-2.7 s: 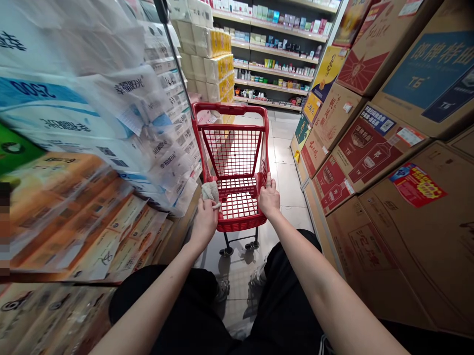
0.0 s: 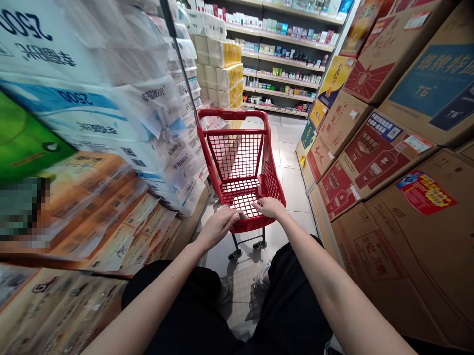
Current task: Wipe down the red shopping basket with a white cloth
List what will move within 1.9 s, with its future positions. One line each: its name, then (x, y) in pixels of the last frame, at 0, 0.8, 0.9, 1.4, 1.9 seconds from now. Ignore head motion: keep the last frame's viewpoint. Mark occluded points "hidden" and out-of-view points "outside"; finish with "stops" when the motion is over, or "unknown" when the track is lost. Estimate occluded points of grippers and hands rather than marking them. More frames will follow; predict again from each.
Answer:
white cloth: (238, 214) (241, 225) (240, 225) (235, 223) (233, 221)

